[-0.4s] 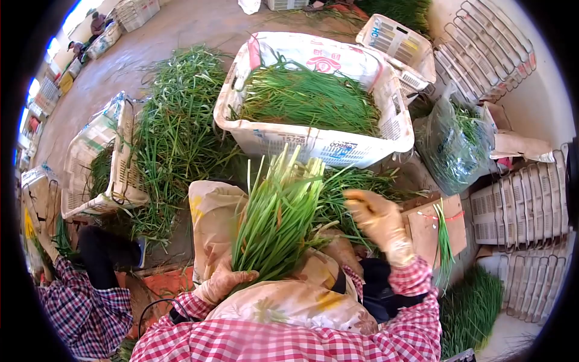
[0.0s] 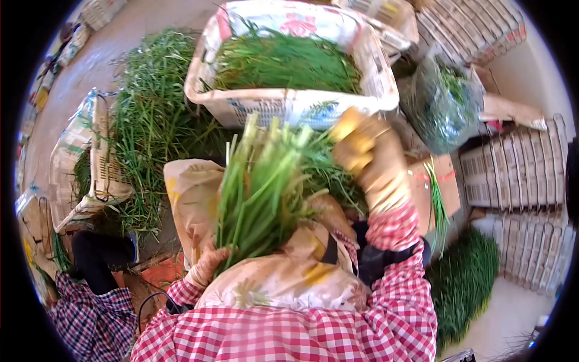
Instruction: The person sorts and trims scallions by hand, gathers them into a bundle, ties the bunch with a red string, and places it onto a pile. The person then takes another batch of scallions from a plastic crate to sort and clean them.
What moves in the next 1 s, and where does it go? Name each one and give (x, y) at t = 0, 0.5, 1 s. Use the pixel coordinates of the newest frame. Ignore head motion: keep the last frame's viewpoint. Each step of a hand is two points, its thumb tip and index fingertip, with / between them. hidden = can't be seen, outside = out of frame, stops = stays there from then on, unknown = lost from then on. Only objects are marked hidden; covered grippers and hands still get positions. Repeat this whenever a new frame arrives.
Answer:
bunch of green scallions: (256, 197) (244, 190) (292, 191)
left hand: (234, 247)/(237, 227) (231, 259)/(233, 232) (239, 258)/(242, 215)
right hand: (363, 116)/(348, 131) (309, 187)/(289, 200) (283, 169)/(268, 174)

